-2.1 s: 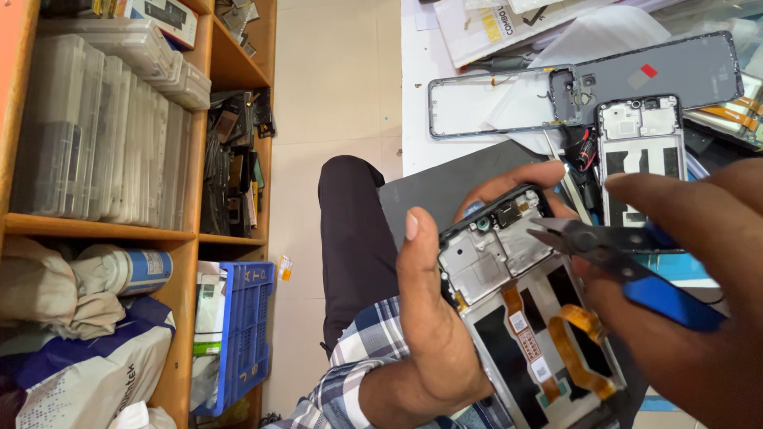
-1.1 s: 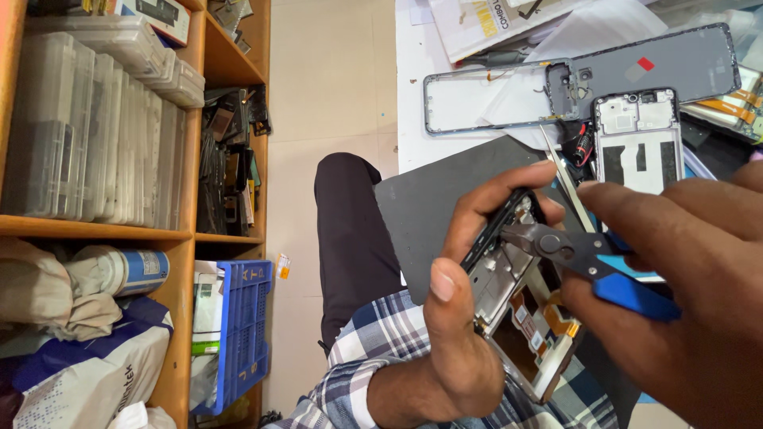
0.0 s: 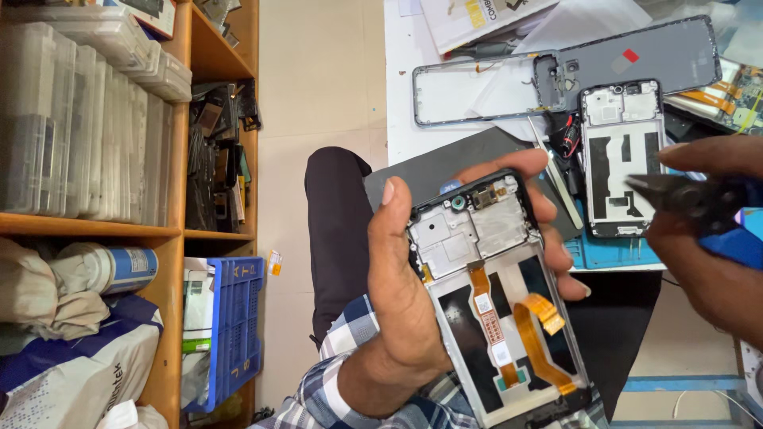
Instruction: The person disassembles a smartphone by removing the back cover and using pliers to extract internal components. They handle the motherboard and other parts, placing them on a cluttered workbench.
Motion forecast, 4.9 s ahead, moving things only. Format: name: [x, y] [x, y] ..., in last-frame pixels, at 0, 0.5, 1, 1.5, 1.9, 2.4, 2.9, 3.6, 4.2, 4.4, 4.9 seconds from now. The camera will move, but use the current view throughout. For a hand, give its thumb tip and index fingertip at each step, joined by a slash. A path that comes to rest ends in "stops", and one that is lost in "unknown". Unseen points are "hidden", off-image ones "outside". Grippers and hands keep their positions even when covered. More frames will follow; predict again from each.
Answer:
opened phone chassis with orange flex cables: [501, 300] [464, 293] [426, 274] [441, 271] [460, 270] [492, 275] [491, 273] [501, 271] [498, 233] [502, 197] [649, 21]
blue-handled cutting pliers: [706, 212] [517, 250] [454, 212] [443, 195] [443, 195] [443, 195] [443, 195] [443, 195] hidden hidden hidden
metal tweezers: [559, 185] [559, 185] [559, 185] [563, 164] [632, 174] [564, 277] [514, 235] [523, 222] [585, 187] [608, 174] outside
left hand: [392, 179]/[526, 179] [361, 176]/[490, 172] [327, 183]/[436, 158] [364, 179]/[465, 155] [407, 177]/[497, 166] [446, 209]/[515, 191] [430, 222]/[506, 188] [457, 228]/[514, 183] [448, 197]/[512, 167] [465, 163]/[524, 148] outside
right hand: [655, 212]/[670, 157] [504, 270]/[515, 209] [446, 206]/[470, 169] [565, 183]/[575, 184] [647, 187]/[641, 174] [550, 277]/[561, 239] [519, 257]/[539, 225] [536, 241]/[546, 204] [581, 214]/[600, 210] [610, 190]/[630, 186] outside

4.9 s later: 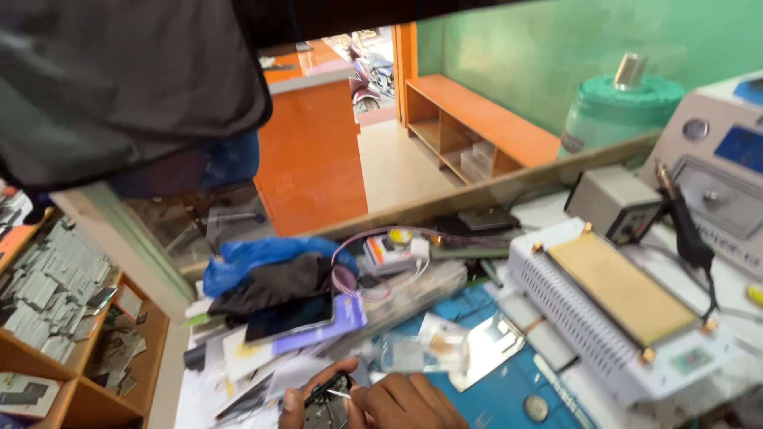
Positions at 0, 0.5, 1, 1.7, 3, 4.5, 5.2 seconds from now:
opened phone chassis with orange flex cables: [325, 405] [360, 374] [354, 364] hidden hidden outside outside
metal tweezers: [341, 394] [375, 346] [395, 347] [54, 136] hidden hidden hidden
left hand: [289, 390]/[350, 372] [319, 337]/[383, 333] [300, 321]/[379, 324] outside/[108, 103] unknown
right hand: [361, 410]/[362, 403] [396, 356]/[403, 352] [403, 356]/[410, 346] unknown

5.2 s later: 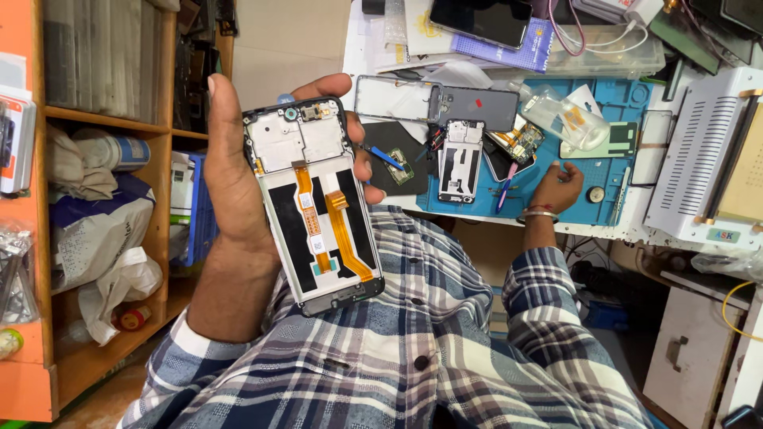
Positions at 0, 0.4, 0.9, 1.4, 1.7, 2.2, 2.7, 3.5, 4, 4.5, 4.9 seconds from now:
opened phone chassis with orange flex cables: [314, 206] [298, 201] [313, 207] [401, 228] [435, 235] [434, 233] [435, 234] [440, 235] [440, 233] [439, 235] [440, 242]
green phone motherboard: [398, 166] [398, 166] [393, 173] [522, 130] [526, 147] [516, 136] [501, 137] [522, 154] [506, 157] [483, 160] [491, 167]
left hand: [206, 88]/[345, 84] [177, 89]/[321, 80] [199, 92]/[336, 86] [341, 70]/[474, 112] [401, 74]/[530, 123] [408, 79]/[527, 135] [404, 77]/[526, 134] [399, 81]/[522, 134] [395, 79]/[521, 130] [412, 87]/[518, 121] [448, 153]/[499, 117]
right hand: [556, 158]/[570, 159] [468, 166]/[476, 153] [405, 188]/[421, 166] [537, 174]/[563, 135] [514, 196]/[558, 122] [507, 181]/[536, 106] [544, 125]/[548, 106] [529, 144]/[532, 125] [521, 149]/[522, 129] [498, 157]/[505, 132] [501, 169]/[523, 111]

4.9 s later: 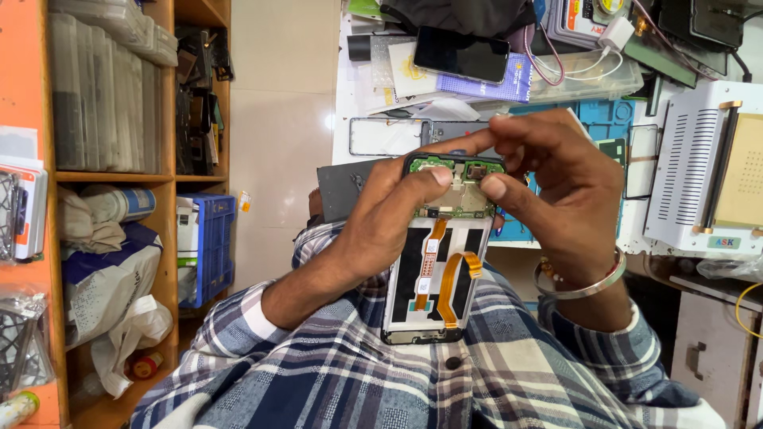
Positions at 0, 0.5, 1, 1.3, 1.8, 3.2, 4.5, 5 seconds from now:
green phone motherboard: [459, 187] [462, 193] [463, 189] [465, 191] [466, 192] [460, 203] [458, 179] [467, 178]
left hand: [441, 173]/[483, 139] [449, 180]/[489, 136] [433, 180]/[484, 138] [446, 181]/[488, 144] [453, 185]/[487, 148] [481, 213]/[509, 171] [409, 159]/[478, 143] [418, 163]/[473, 143]
right hand: [488, 184]/[501, 134] [497, 181]/[523, 127] [506, 184]/[519, 148] [502, 186]/[519, 143] [519, 178]/[523, 152] [499, 179]/[584, 89] [449, 220]/[485, 158] [458, 218]/[492, 157]

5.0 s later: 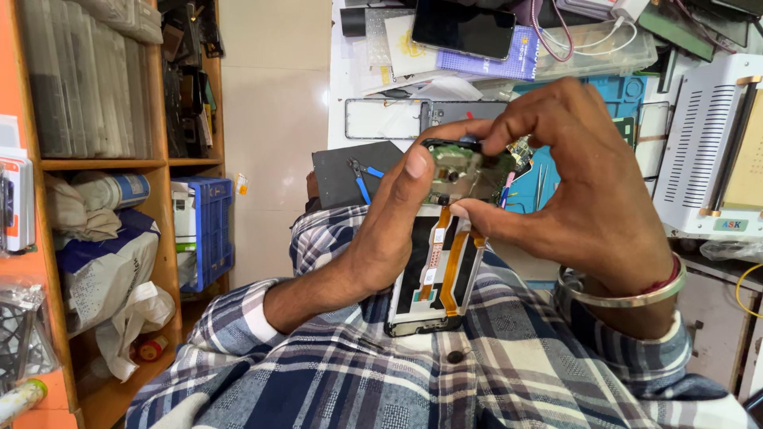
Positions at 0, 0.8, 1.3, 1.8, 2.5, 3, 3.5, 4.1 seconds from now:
opened phone chassis with orange flex cables: [444, 238] [449, 231] [415, 205] [317, 200] [288, 225] [358, 199] [413, 200] [455, 244]
blue-handled cutting pliers: [364, 176] [364, 176] [364, 176] [364, 176] [445, 170] [543, 271] outside [662, 218]
green phone motherboard: [465, 173] [620, 145] [562, 202] [563, 195] [563, 195] [563, 195] [563, 195] hidden
left hand: [414, 155]/[476, 129] [431, 149]/[487, 135] [383, 120]/[434, 97] [233, 114]/[301, 84] [202, 133]/[280, 92] [288, 102]/[351, 62] [372, 87]/[437, 45] [430, 103]/[534, 123]
right hand: [460, 211]/[496, 146] [642, 155]/[664, 140] [571, 202]/[580, 203] [516, 183]/[526, 176] [404, 179]/[416, 156] [490, 239]/[478, 225] [529, 282]/[513, 270] [761, 228]/[701, 148]

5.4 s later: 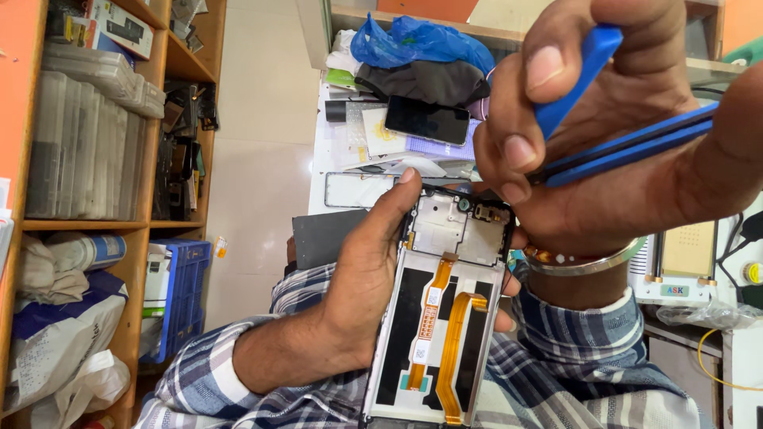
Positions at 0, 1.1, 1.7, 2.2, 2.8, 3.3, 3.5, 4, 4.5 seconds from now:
opened phone chassis with orange flex cables: [444, 307] [441, 263] [416, 239] [417, 236] [419, 239] [407, 248] [409, 251] [407, 255] [396, 258]
blue-handled cutting pliers: [596, 137] [582, 146] [551, 195] [538, 192] [537, 192] [514, 233] [502, 236] [501, 240] [490, 262]
left hand: [404, 169]/[508, 210] [374, 188]/[461, 138] [337, 238]/[426, 138] [337, 247]/[423, 140] [344, 274]/[420, 140] [337, 310]/[406, 144] [327, 319]/[405, 150] [319, 330]/[403, 157] [324, 330]/[398, 161]
right hand: outside/[615, 39] outside/[676, 40] [668, 202]/[630, 91] [643, 203]/[629, 108] [611, 184]/[620, 118] [586, 233]/[607, 183] [577, 229]/[600, 186] [571, 229]/[584, 199] [476, 272]/[577, 199]

